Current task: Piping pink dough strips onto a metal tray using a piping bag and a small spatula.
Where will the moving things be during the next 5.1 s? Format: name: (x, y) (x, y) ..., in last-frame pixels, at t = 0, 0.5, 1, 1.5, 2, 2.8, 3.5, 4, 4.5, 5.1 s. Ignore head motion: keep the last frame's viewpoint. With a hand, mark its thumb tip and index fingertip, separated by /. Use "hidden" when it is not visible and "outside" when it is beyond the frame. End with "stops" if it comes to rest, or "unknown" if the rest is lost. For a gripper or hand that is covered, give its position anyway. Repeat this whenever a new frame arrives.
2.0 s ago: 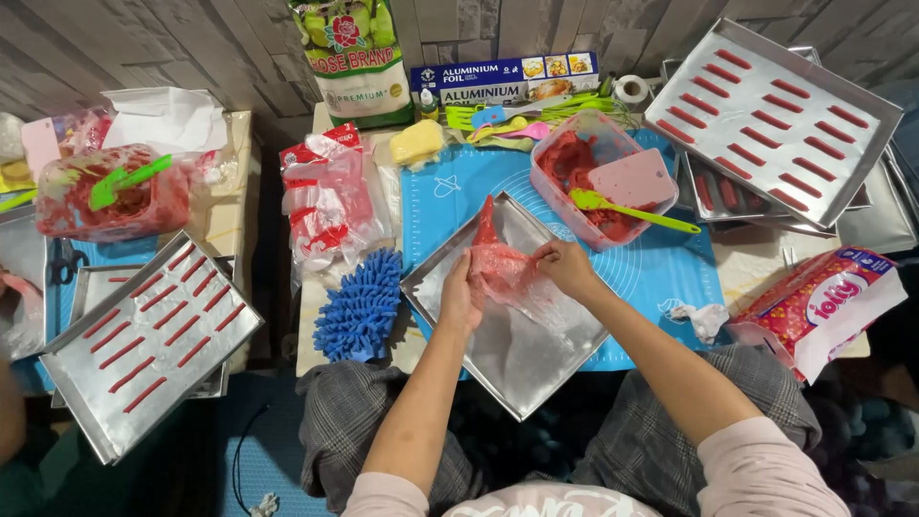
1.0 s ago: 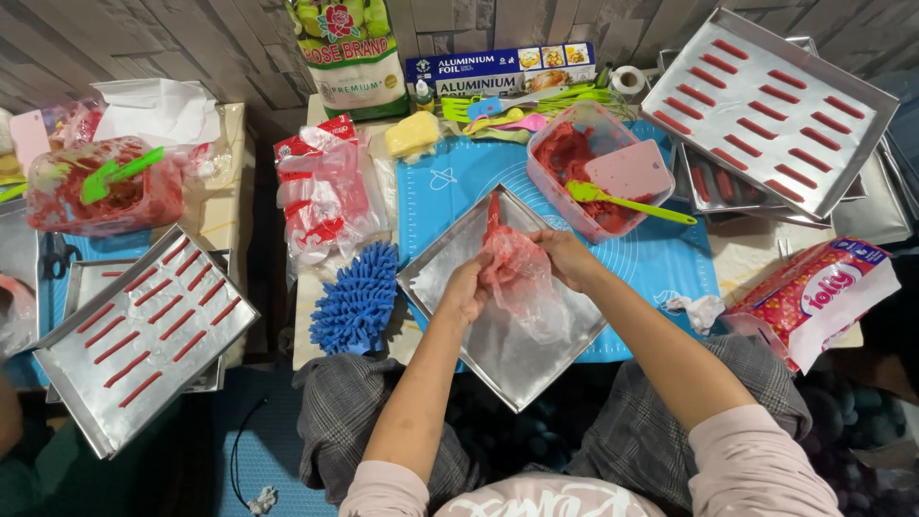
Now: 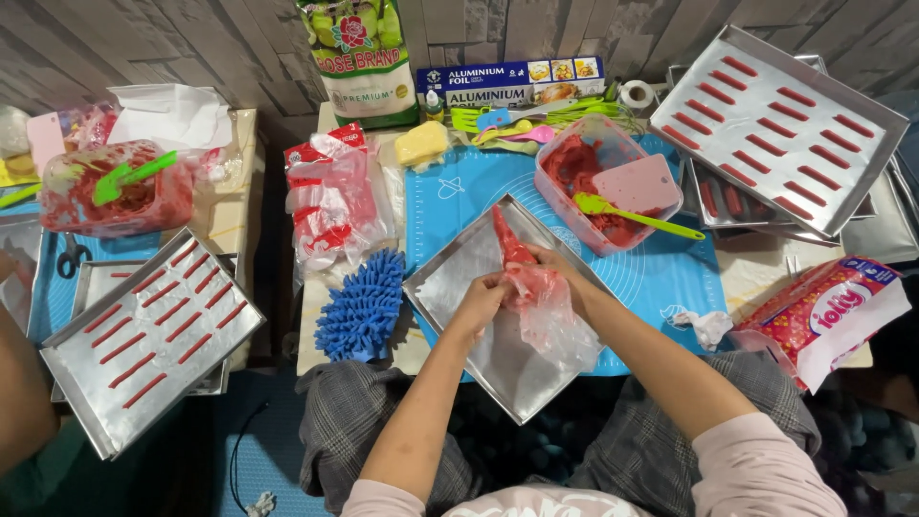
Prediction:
clear piping bag with pink dough: (530, 280) (509, 260) (513, 260) (509, 261) (493, 259) (507, 266) (496, 261) stops
left hand: (521, 281)/(526, 286) (493, 255)/(495, 262) (500, 265)/(504, 264) (486, 247)/(496, 262) (467, 242)/(471, 242) (489, 246)/(493, 259) (463, 243)/(480, 247) (465, 241)/(479, 247) (460, 245)/(463, 242) (456, 248)/(460, 242)
right hand: (513, 269)/(507, 247) (520, 260)/(515, 263) (511, 251)/(514, 258) (519, 260)/(518, 260) (523, 278)/(517, 259) (526, 242)/(520, 237) (540, 236)/(536, 238) (570, 256)/(582, 239) (669, 219)/(685, 231) (677, 211)/(670, 222)

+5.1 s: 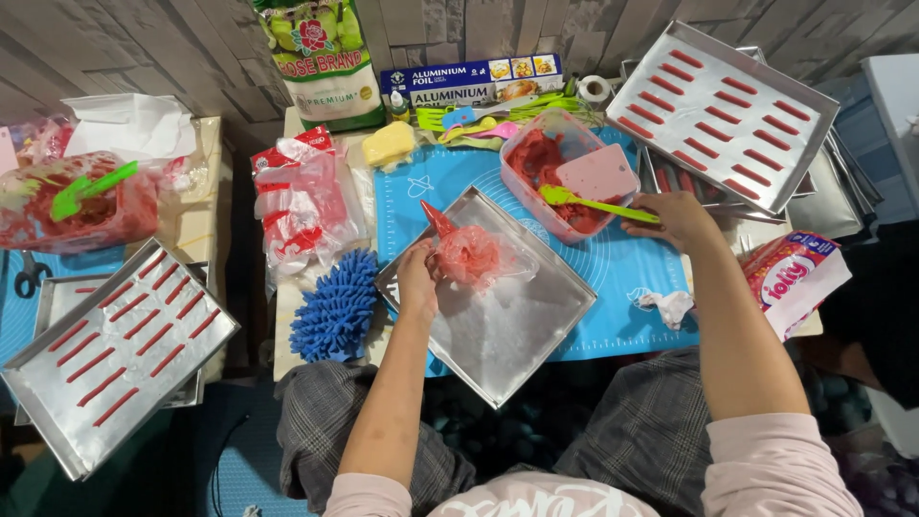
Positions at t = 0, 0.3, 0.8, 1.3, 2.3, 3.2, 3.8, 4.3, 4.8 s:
clear piping bag with pink dough: (468, 253) (470, 253) (475, 251) (475, 257) (478, 257) (482, 235) stops
yellow-green spatula: (600, 207) (601, 208) (613, 232) (607, 217) (630, 235) (612, 217) (579, 191) (622, 226) (594, 201)
clear plastic tub of pink dough: (569, 177) (569, 177) (569, 177) (569, 177) (569, 177) (569, 177) (578, 192) (582, 197) (583, 199)
left hand: (427, 245)/(431, 239) (428, 245)/(430, 238) (431, 244)/(434, 237) (433, 246)/(434, 239) (424, 244)/(431, 237) (481, 193)/(488, 170) (505, 192)/(508, 169) (519, 181)/(516, 169) (521, 182)/(515, 170)
right hand: (636, 198)/(631, 209) (632, 193)/(634, 198) (651, 226)/(654, 240) (636, 228)/(638, 225) (676, 239)/(664, 240) (645, 224)/(644, 219) (604, 198)/(606, 196) (647, 227)/(648, 223) (625, 203)/(628, 197)

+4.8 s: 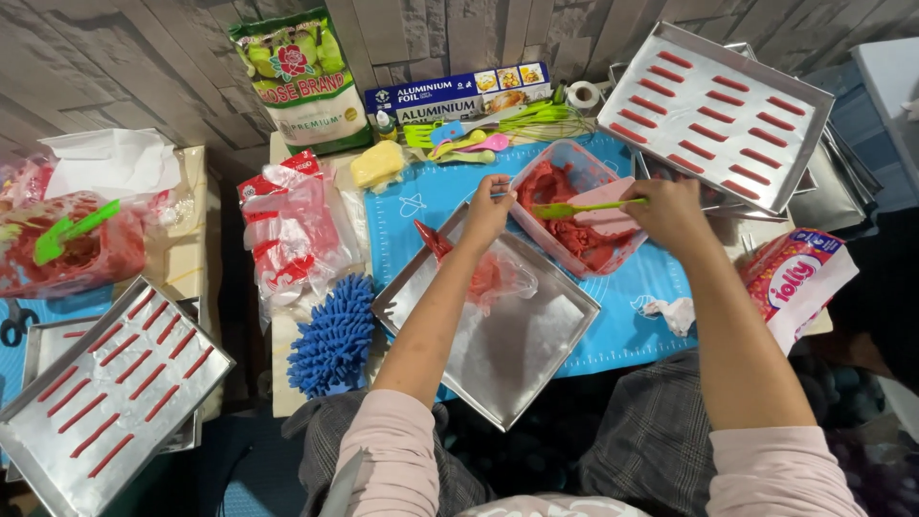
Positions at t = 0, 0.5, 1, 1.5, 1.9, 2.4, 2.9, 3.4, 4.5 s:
yellow-green spatula: (590, 208) (622, 237) (603, 231) (612, 203) (552, 181) (522, 182) (509, 186) stops
pink dough scraper: (607, 207) (607, 207) (607, 207) (607, 207) (606, 209) (590, 207) (580, 181) (543, 166) (562, 191)
left hand: (514, 195)/(507, 182) (511, 192)/(508, 183) (513, 193)/(510, 183) (577, 213)/(576, 184) (563, 178)/(570, 174) (525, 175)/(527, 169) (514, 188)/(515, 180) (514, 186)/(513, 177) (516, 191)/(515, 190)
right hand: (622, 209)/(625, 203) (654, 237)/(660, 227) (630, 236)/(628, 233) (642, 186)/(637, 178) (628, 207)/(634, 187) (600, 191)/(599, 188) (604, 177)/(603, 178) (567, 162)/(561, 169) (588, 191)/(574, 191)

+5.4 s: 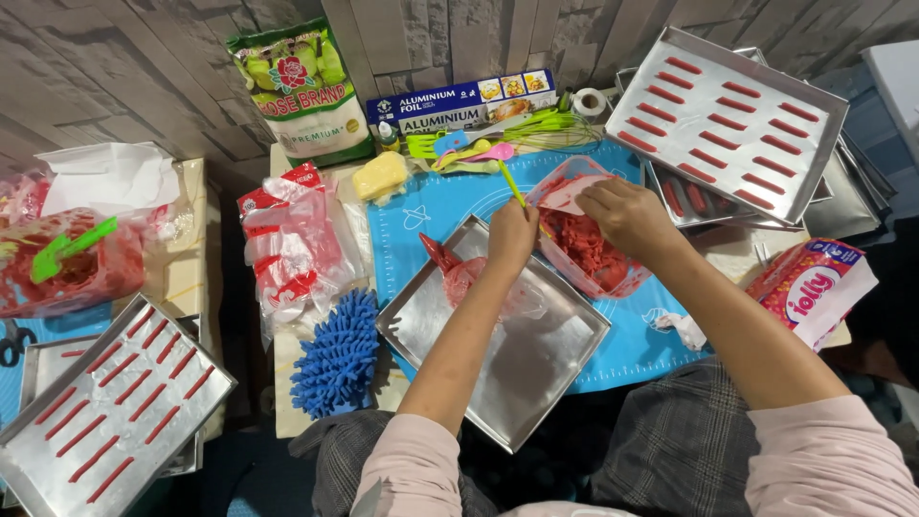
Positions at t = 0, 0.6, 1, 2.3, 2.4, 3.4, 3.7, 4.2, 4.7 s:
pink dough scraper: (569, 197) (555, 196) (577, 210) (572, 210) (570, 209) (569, 200) (592, 185) (573, 209) (628, 212)
right hand: (596, 202)/(581, 204) (578, 201)/(573, 208) (596, 220)/(593, 217) (580, 218)/(567, 213) (591, 219)/(576, 215) (583, 208)/(570, 203) (607, 185)/(603, 181) (588, 215)/(577, 206) (644, 202)/(646, 190)

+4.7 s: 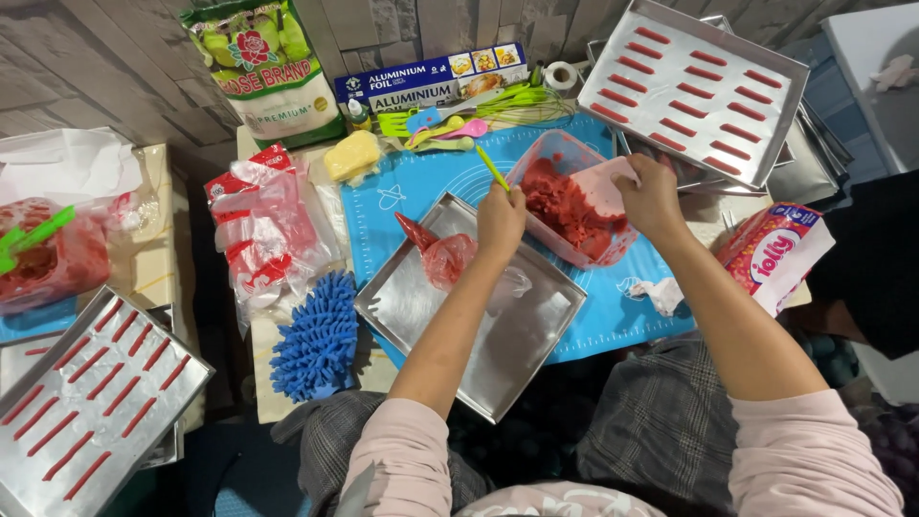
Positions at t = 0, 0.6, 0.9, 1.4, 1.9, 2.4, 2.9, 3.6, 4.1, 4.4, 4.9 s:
pink dough scraper: (603, 187) (598, 206) (603, 208) (587, 209) (583, 209) (571, 215) (568, 214) (576, 209) (569, 204) (567, 214) (566, 211)
left hand: (518, 191)/(509, 188) (536, 218)/(500, 192) (537, 216)/(501, 191) (531, 218)/(495, 192) stops
right hand: (618, 176)/(620, 165) (613, 210)/(599, 190) (614, 206)/(603, 186) (600, 211)/(585, 190) (591, 211)/(582, 180) (581, 222)/(571, 195) (582, 215)/(577, 193) (580, 214)/(578, 186) (573, 209)/(567, 180) (577, 213)/(573, 191) (567, 213)/(566, 191)

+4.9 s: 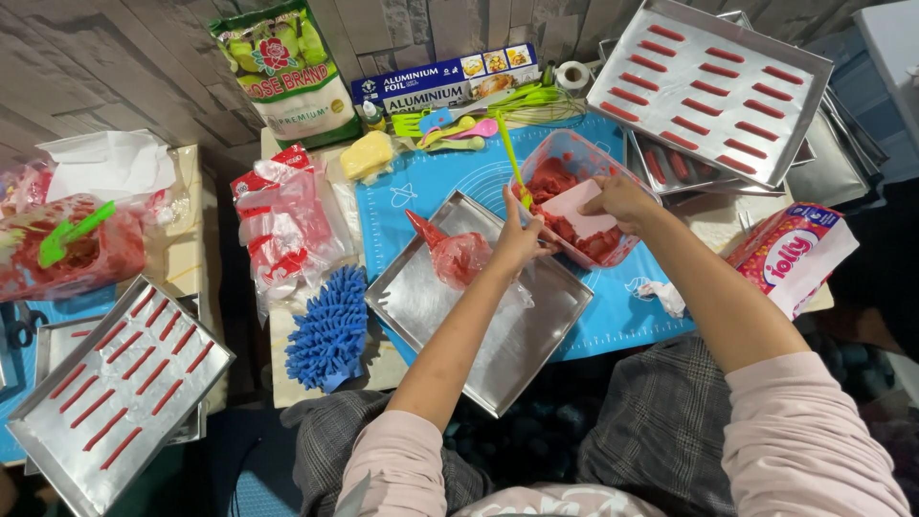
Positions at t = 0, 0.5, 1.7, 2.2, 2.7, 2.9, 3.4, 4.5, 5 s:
pink dough scraper: (580, 208) (584, 204) (628, 175) (653, 168) (633, 179) (633, 182) (614, 206) (627, 204) (627, 204)
left hand: (539, 214)/(501, 188) (540, 214)/(503, 189) (544, 222)/(502, 201) (445, 260)/(440, 247) (471, 252)/(470, 255) (449, 237)/(454, 239) (459, 243)/(454, 232) (445, 244)/(448, 237) (445, 235)/(450, 232)
right hand: (582, 211)/(581, 189) (588, 208)/(588, 186) (638, 171)/(651, 151) (658, 168)/(681, 156) (639, 180)/(644, 163) (639, 180)/(642, 163) (632, 182)/(643, 154) (482, 227)/(477, 228) (490, 230)/(486, 224)

